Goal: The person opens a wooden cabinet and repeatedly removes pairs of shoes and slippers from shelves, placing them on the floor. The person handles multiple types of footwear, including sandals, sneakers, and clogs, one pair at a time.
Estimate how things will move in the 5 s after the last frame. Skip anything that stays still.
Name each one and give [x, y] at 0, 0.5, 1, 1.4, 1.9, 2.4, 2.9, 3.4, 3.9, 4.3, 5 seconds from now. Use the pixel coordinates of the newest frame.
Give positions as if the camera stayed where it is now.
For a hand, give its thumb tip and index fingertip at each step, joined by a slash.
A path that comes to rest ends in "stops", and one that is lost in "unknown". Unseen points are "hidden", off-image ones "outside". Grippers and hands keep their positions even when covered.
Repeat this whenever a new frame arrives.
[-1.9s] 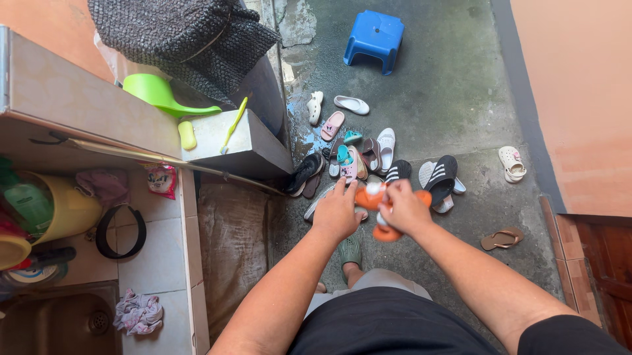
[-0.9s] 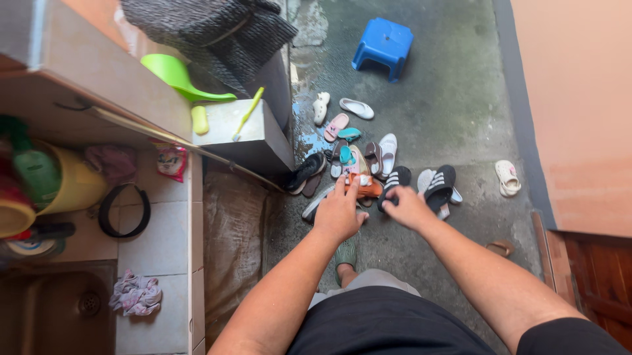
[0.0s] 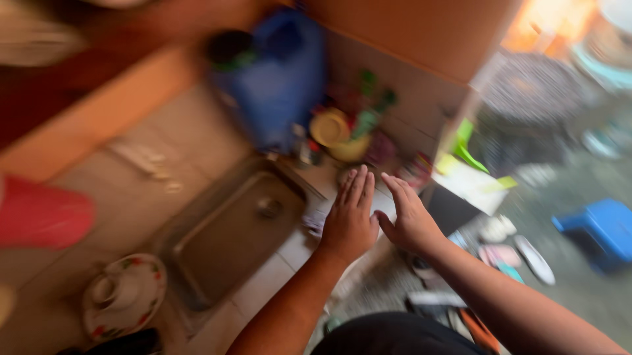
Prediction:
pair of tan thin-strap sandals: hidden outside outside outside outside [5, 17] [341, 107] [471, 283] [526, 309] [525, 303] [525, 303]
beige wide-strap sandal: hidden outside outside outside outside outside [410, 84] [539, 309] outside [564, 350] [564, 350]
left hand: [376, 214]/[370, 174] [194, 141]/[157, 89] outside outside outside [74, 127]/[8, 88] [336, 177]/[345, 153] [493, 289]/[513, 284] [536, 348]/[560, 327] outside/[539, 325] [485, 313]/[515, 279]
right hand: [378, 215]/[384, 175] [209, 134]/[163, 72] outside outside outside outside [424, 145]/[419, 140] [544, 335]/[546, 323] outside outside [493, 306]/[503, 287]

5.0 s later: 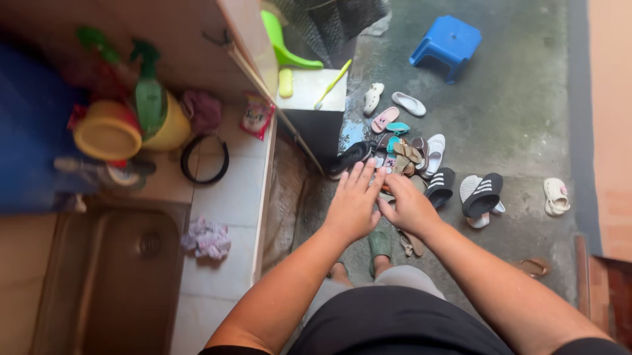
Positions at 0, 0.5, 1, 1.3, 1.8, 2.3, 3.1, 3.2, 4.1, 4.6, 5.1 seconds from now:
beige wide-strap sandal: hidden hidden hidden hidden hidden hidden hidden hidden [421, 170] [445, 167] hidden
left hand: [376, 209]/[381, 166] [404, 216]/[430, 174] [383, 184]/[393, 134] [266, 167]/[232, 115] outside unknown
right hand: [378, 198]/[378, 176] [417, 204]/[426, 182] [385, 177]/[399, 140] [262, 162]/[239, 115] outside unknown

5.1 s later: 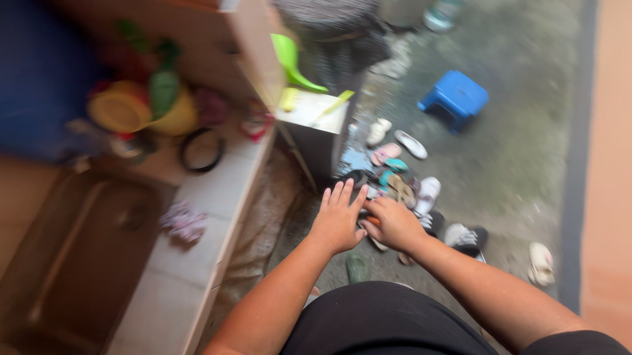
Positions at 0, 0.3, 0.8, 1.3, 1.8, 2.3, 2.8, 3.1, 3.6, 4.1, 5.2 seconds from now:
olive green clog: hidden hidden hidden hidden hidden outside [195, 160] [344, 212] [417, 231] [407, 183] hidden
olive green clog: hidden hidden hidden hidden hidden outside [243, 153] [358, 214] [434, 236] [440, 196] hidden
left hand: [362, 232]/[364, 186] [255, 212]/[228, 169] outside unknown
right hand: [366, 226]/[366, 211] [251, 199]/[238, 177] outside unknown

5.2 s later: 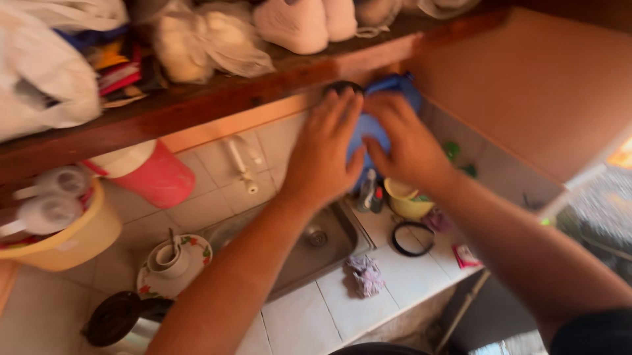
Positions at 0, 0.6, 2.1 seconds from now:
pair of pale pink sneakers: [306, 22] [305, 4] [578, 284]
left hand: [360, 147]/[354, 96] [321, 51]/outside outside/[612, 303]
right hand: [369, 140]/[363, 103] [300, 18]/outside [570, 324]/[609, 329]

